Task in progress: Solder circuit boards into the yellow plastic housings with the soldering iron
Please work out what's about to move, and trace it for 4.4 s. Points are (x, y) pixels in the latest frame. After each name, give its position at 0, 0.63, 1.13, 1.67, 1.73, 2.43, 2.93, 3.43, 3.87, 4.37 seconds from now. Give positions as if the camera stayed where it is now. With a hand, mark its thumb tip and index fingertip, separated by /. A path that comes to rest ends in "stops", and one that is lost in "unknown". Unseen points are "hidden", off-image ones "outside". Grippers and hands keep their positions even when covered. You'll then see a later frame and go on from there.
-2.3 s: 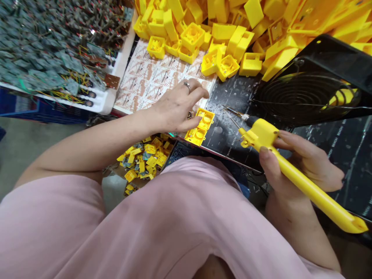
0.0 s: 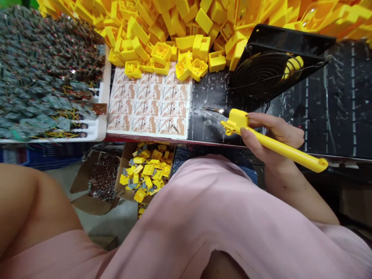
yellow soldering iron: (259, 137) (353, 134) (263, 123) (216, 111) (218, 113) (228, 109) (214, 109) (219, 105) (220, 105) (215, 103)
yellow plastic housing: hidden hidden hidden (170, 111) (170, 111) (165, 115) (174, 120) stops
yellow plastic housing: hidden hidden (181, 100) (178, 100) (183, 102) (185, 119) (185, 119) (193, 121) stops
yellow plastic housing: hidden hidden (189, 121) (188, 121) (192, 124) (208, 119) (200, 122) (207, 121) (205, 119) (201, 120)
right hand: (237, 128)/(243, 116) (341, 125)/outside (236, 131)/(240, 113) (193, 127)/(194, 112) (199, 124)/(199, 111) (208, 125)/(213, 108) (196, 130)/(196, 110) (204, 127)/(201, 106) (205, 121)/(203, 103) (200, 118)/(195, 102)

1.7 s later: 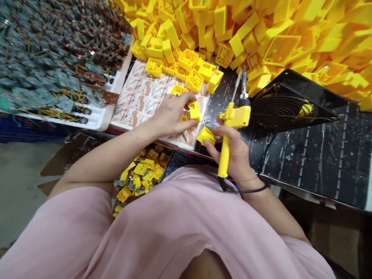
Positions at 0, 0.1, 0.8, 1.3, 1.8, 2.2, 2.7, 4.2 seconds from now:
yellow soldering iron: (231, 132) (232, 134) (241, 133) (229, 129) (235, 127) (237, 128) (233, 125) (206, 124)
yellow plastic housing: (184, 118) (184, 118) (180, 123) (185, 128) (186, 129) (186, 129) (186, 129) (192, 134)
yellow plastic housing: (195, 111) (199, 114) (199, 132) (199, 132) (207, 135) (207, 136) (206, 136) hidden
yellow plastic housing: (206, 136) (208, 140) (223, 138) (215, 139) (223, 140) (223, 138) (219, 139) (229, 138)
bunch of green circuit boards: hidden hidden hidden hidden hidden hidden (29, 61) (159, 87)
brown square circuit board: (110, 98) (110, 98) (110, 98) (110, 98) (110, 98) hidden hidden (145, 122)
left hand: (197, 121)/(198, 100) (200, 122)/(202, 101) (180, 133)/(183, 111) (190, 136)/(190, 119) (127, 103)/(116, 76) (105, 90)/(106, 76) (30, 80)/outside (153, 123)/(141, 112)
right hand: (204, 141)/(210, 128) (211, 139)/(214, 127) (218, 142)/(227, 127) (205, 143)/(211, 125) (213, 142)/(219, 123) (217, 137)/(222, 122) (212, 134)/(215, 119) (193, 141)/(189, 127)

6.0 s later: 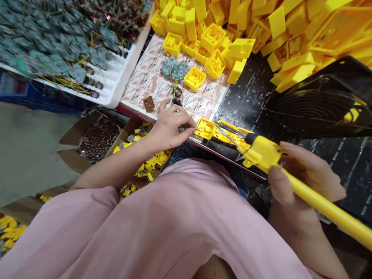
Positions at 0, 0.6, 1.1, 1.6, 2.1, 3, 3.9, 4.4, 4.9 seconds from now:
yellow soldering iron: hidden (261, 175) (280, 174) (271, 171) (263, 167) (295, 162) (235, 93) (262, 135) (270, 165)
yellow plastic housing: (205, 129) (205, 129) (205, 129) (205, 129) (205, 129) (205, 129) (204, 130) (200, 135) (200, 135)
yellow plastic housing: (224, 133) (224, 133) (224, 133) (224, 133) (224, 133) (224, 133) (209, 114) (208, 119) (208, 119)
left hand: (193, 128)/(191, 131) (194, 127)/(192, 131) (193, 128)/(190, 131) (194, 117)/(194, 118) (194, 120)/(194, 121) (195, 119)/(192, 121) (160, 96)/(159, 90) (180, 103)/(183, 106) (195, 115)/(194, 120)

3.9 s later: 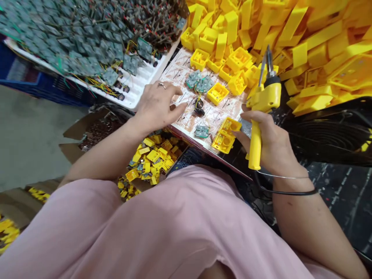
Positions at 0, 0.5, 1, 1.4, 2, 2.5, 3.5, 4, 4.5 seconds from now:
yellow soldering iron: (260, 113) (287, 156) (294, 185) (278, 182) (291, 184) (287, 180) (319, 182) (327, 183) (284, 178)
left hand: (183, 105)/(181, 98) (204, 114)/(204, 117) (215, 127)/(212, 131) (215, 126)/(212, 131) (215, 127)/(213, 130) (218, 123)/(216, 125) (218, 122)/(214, 123) (221, 124)/(220, 121) (219, 123)/(215, 124)
right hand: (232, 131)/(235, 115) (250, 151)/(255, 140) (265, 174)/(296, 158) (253, 168)/(263, 175) (265, 171)/(278, 176) (260, 169)/(280, 164) (277, 172)/(290, 155) (293, 179)/(323, 155) (259, 164)/(273, 157)

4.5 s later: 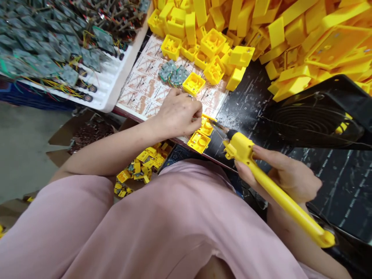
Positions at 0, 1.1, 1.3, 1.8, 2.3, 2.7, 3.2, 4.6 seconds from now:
yellow soldering iron: (257, 170) (271, 153) (272, 149) (271, 122) (225, 100) (232, 108) hidden (269, 170)
yellow plastic housing: (194, 84) (194, 84) (198, 82) (215, 109) (212, 114) (214, 119) stops
left hand: (198, 117)/(196, 118) (201, 110)/(198, 107) (205, 90)/(197, 81) (166, 67)/(176, 70) (168, 82)/(166, 82) (156, 95)/(161, 95) (173, 98)/(177, 99) (201, 118)/(198, 119)
right hand: (236, 157)/(247, 150) (240, 154)/(254, 129) (241, 142)/(243, 138) (239, 126)/(244, 117) (214, 116)/(207, 102) (215, 121)/(212, 110) unknown

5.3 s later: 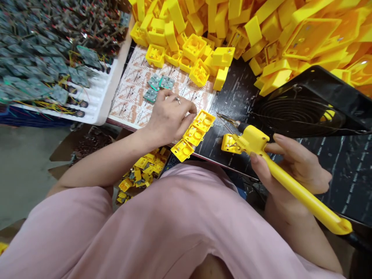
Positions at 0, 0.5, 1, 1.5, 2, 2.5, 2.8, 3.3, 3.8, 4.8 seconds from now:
yellow soldering iron: (271, 164) (266, 161) (261, 161) (259, 160) (248, 158) (283, 160) (255, 140) (220, 92) (225, 92) (295, 163)
yellow plastic housing: (231, 144) (231, 144) (231, 144) (231, 144) (231, 144) (231, 144) (233, 144) (206, 103) (212, 108) (206, 116)
left hand: (193, 113)/(195, 114) (197, 114)/(197, 115) (196, 112)/(195, 115) (194, 112)/(195, 115) (196, 114)/(196, 115) (197, 114)/(197, 115) (195, 130)/(202, 112) (170, 116)/(177, 110) (160, 100)/(161, 103) (192, 110)/(194, 112)
right hand: (248, 152)/(281, 137) (245, 151)/(275, 133) (239, 150)/(265, 134) (237, 151)/(261, 133) (228, 148)/(238, 154) (247, 159)/(253, 140) (233, 154)/(235, 142) (205, 113)/(205, 97) (208, 109)/(207, 97) (277, 163)/(296, 129)

